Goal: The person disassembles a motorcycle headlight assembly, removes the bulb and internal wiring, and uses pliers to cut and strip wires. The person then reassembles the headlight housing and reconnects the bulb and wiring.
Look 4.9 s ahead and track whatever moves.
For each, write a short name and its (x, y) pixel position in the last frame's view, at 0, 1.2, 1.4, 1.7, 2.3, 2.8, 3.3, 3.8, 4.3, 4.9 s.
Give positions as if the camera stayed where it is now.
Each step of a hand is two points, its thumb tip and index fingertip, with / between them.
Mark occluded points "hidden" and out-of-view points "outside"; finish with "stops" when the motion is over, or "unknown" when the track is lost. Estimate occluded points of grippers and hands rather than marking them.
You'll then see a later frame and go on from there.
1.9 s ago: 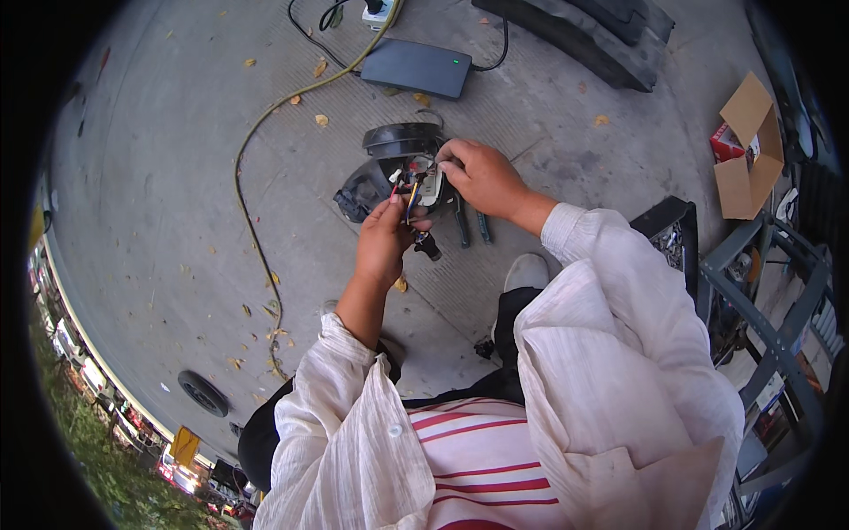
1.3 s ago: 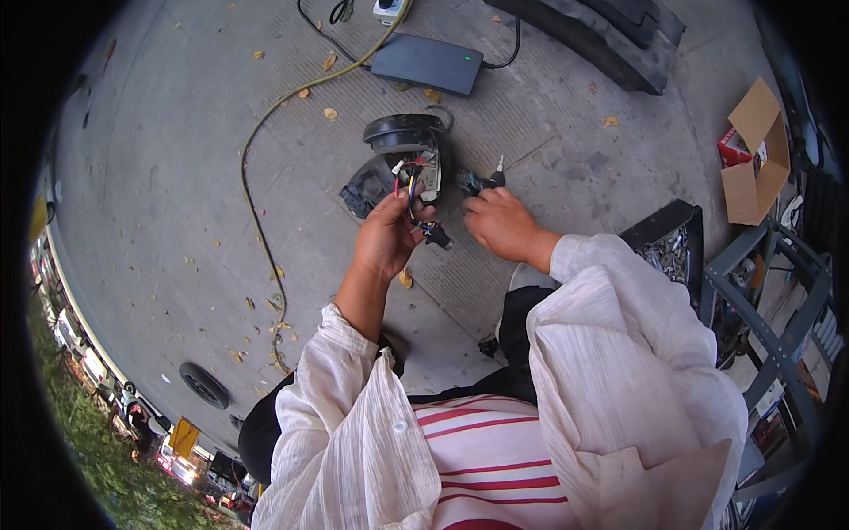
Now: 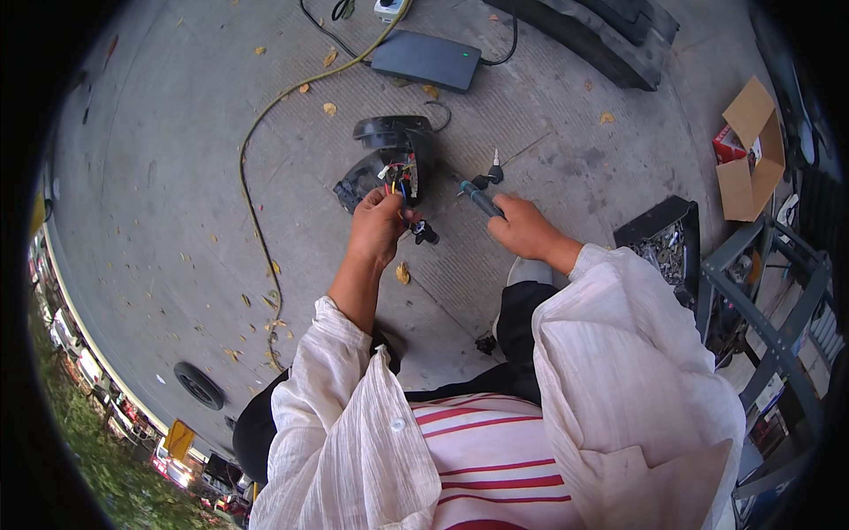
ignition switch with colored wires: (422, 229) (430, 223) (430, 221) (428, 222) (434, 202) (440, 207) (461, 235) (446, 237) (454, 251) (448, 253)
black headlight assembly: (399, 150) (424, 153) (429, 151) (426, 152) (429, 154) (432, 153) (449, 148) (441, 149) (452, 152) (465, 156)
dark gray plastic cover shell: (359, 183) (359, 183) (359, 183) (359, 183) (359, 183) (359, 183) (402, 170) (394, 170) (399, 173) (350, 124)
teal-handled pliers: (474, 193) (516, 223) stops
left hand: (402, 192)/(403, 189) (423, 200)/(426, 197) (426, 202)/(432, 197) (429, 201)/(437, 200) (433, 202)/(436, 207) (439, 211)/(438, 212) (452, 223)/(456, 227) (432, 206)/(446, 203) (444, 210)/(456, 216) (452, 218)/(450, 211)
right hand: (491, 222)/(499, 216) (441, 184)/(439, 177) (444, 183)/(438, 177) (441, 191)/(433, 183) (441, 188)/(442, 182) (442, 177)/(449, 174) (475, 153)/(479, 153) (467, 174)/(456, 166) (451, 177)/(445, 175) (468, 176)/(459, 173)

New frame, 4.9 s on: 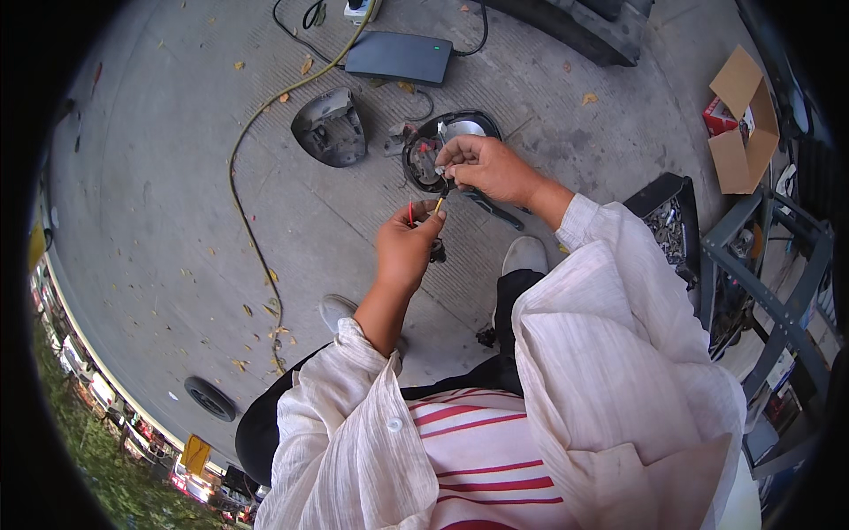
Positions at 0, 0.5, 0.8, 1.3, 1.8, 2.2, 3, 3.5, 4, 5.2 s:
ignition switch with colored wires: (436, 248) (409, 206) (431, 253) (417, 207) (424, 210) (414, 263) (406, 261) (418, 264) (422, 205) (427, 200)
black headlight assembly: (444, 148) (446, 160) (436, 159) (429, 164) (437, 151) (438, 163) (438, 170) stops
left hand: (438, 212)/(436, 206) (418, 203)/(413, 202) (421, 195)/(420, 196) (424, 202)/(416, 202) (428, 204)/(417, 193) (415, 198)/(415, 199) (424, 197)/(429, 198) (430, 200)/(437, 207) (436, 198)/(441, 196) (442, 213)/(433, 215)
right hand: (450, 169)/(441, 167) (464, 152)/(452, 145) (447, 190)/(442, 180) (444, 186)/(448, 178) (450, 161)/(454, 155) (443, 207)/(444, 178) (447, 196)/(443, 187) (449, 198)/(447, 189) (450, 199)/(453, 189) (465, 166)/(468, 162)

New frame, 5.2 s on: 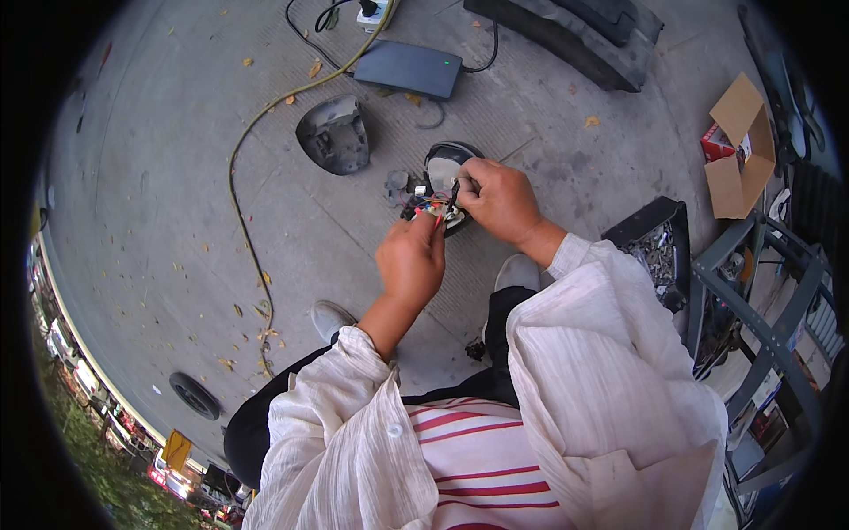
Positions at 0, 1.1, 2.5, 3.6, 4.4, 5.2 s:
ignition switch with colored wires: (427, 213) (412, 224) (409, 218) (423, 239) (421, 209) (374, 199)
black headlight assembly: (446, 185) (437, 183) (449, 185) (459, 177) (508, 112) (508, 112)
left hand: (441, 228)/(432, 229) (425, 218)/(431, 218) (424, 218)/(418, 212) (431, 247)/(422, 248) (361, 179)/(381, 162) (356, 185)/(374, 178)
right hand: (467, 182)/(470, 178) (442, 209)/(439, 207) (446, 223)/(437, 202) (506, 141)/(511, 139) (431, 233)/(416, 197) (481, 186)/(485, 177)

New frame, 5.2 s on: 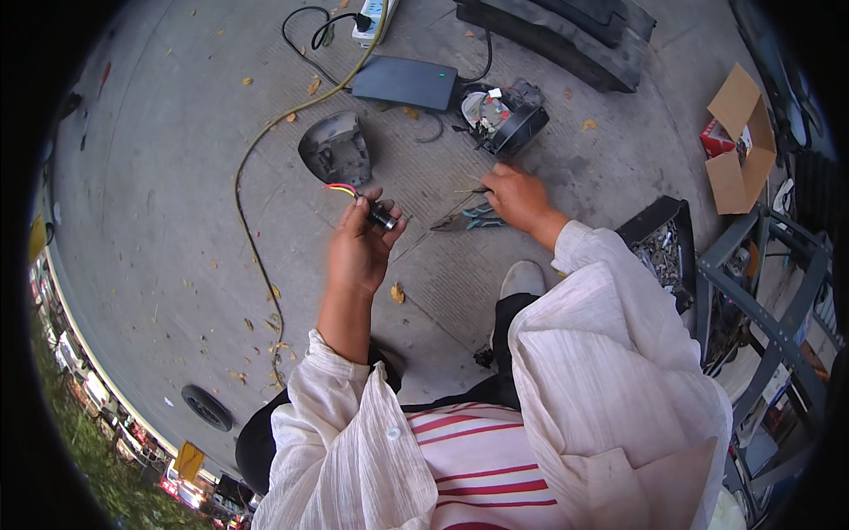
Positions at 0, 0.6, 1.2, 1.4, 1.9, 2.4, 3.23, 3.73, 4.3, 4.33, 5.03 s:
ignition switch with colored wires: (378, 213) (396, 205) (387, 195) (386, 191) (392, 201) (400, 203) (393, 217) (393, 215) (314, 198) (326, 198) (386, 207)
black-headed keys: (482, 191) (449, 196) (446, 193) (451, 188) (448, 194) (447, 198) (433, 219) (428, 217) (487, 180) (483, 177) (454, 168)
left hand: (360, 200)/(378, 192) (381, 202)/(396, 186) (369, 196)/(382, 192) (371, 197)/(382, 181) (393, 210)/(387, 179) (401, 213)/(394, 182) (366, 189)/(390, 205) (369, 189)/(394, 207) (295, 183)/(322, 193) (300, 180)/(327, 190) (356, 189)/(387, 198)
right hand: (484, 195)/(487, 186) (454, 191)/(446, 195) (446, 203)/(452, 187) (446, 199)/(455, 186) (450, 193)/(454, 196) (445, 196)/(448, 201) (430, 204)/(438, 239) (428, 229)/(430, 218) (474, 171)/(465, 170) (477, 168)/(466, 167) (445, 191)/(441, 175)

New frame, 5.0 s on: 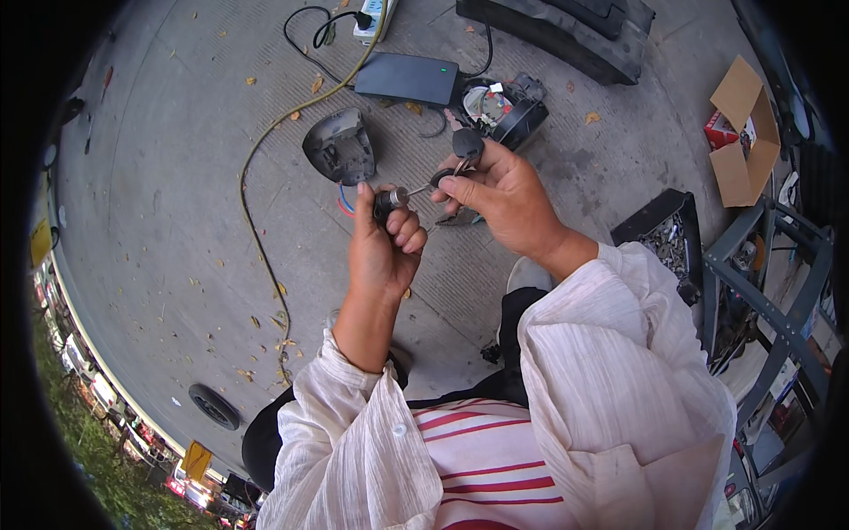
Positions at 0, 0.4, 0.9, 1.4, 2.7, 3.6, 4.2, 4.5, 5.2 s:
ignition switch with colored wires: (389, 201) (392, 205) (398, 203) (404, 198) (612, 83) (614, 123) stops
black headlight assembly: (505, 113) (505, 113) (505, 113) (505, 113) (505, 113) (505, 113) (505, 113) (504, 117) (453, 239)
black-headed keys: (455, 160) (448, 191) (450, 191) (449, 184) (609, 108) (604, 143) (600, 150) stops
left hand: (359, 184)/(389, 192) (366, 184)/(395, 198) (366, 181)/(400, 194) (378, 183)/(407, 191) (421, 192)/(424, 183) (433, 192)/(437, 192) (429, 194)/(434, 194) (409, 210)/(414, 208) (440, 214)/(412, 183)
right hand: (447, 183)/(442, 168) (437, 204)/(447, 193) (428, 204)/(443, 207) (443, 177)/(452, 223) (595, 101)/(610, 82) (606, 133)/(622, 126) (509, 150)/(513, 103) (529, 158)/(510, 120) (506, 270)/(471, 249)

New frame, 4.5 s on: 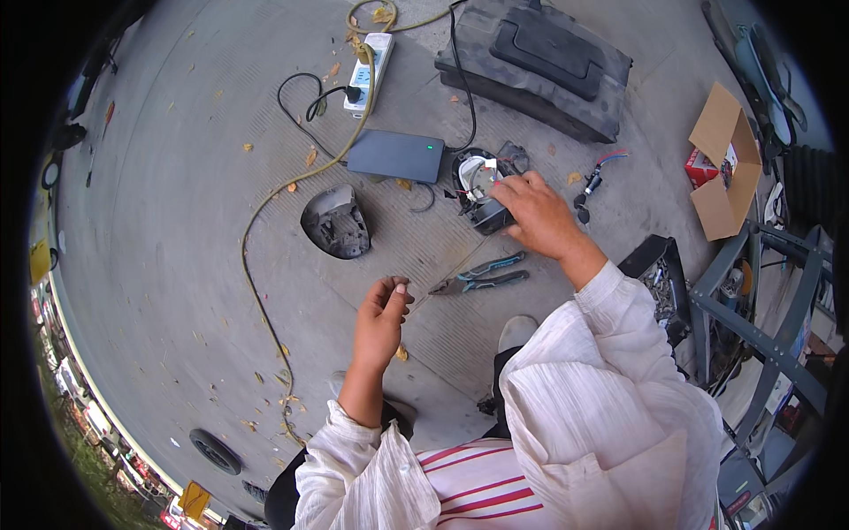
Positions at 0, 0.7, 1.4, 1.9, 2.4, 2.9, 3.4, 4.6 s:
black headlight assembly: (488, 191) (445, 313) (440, 316) (435, 289) (436, 284) (438, 285) (438, 276) (438, 276)
left hand: (403, 287)/(408, 282) (433, 290)/(405, 259) (416, 298)/(395, 279) (399, 278)/(393, 274) (381, 276)/(385, 263) (392, 288)/(396, 257) (370, 284)/(385, 268) (358, 269)/(370, 273)
right hand: (514, 227)/(494, 193) (496, 337)/(462, 322) (487, 337)/(455, 327) (484, 319)/(452, 303) (484, 322)/(455, 300) (485, 317)/(455, 300) (485, 307)/(456, 294) (483, 306)/(456, 294)

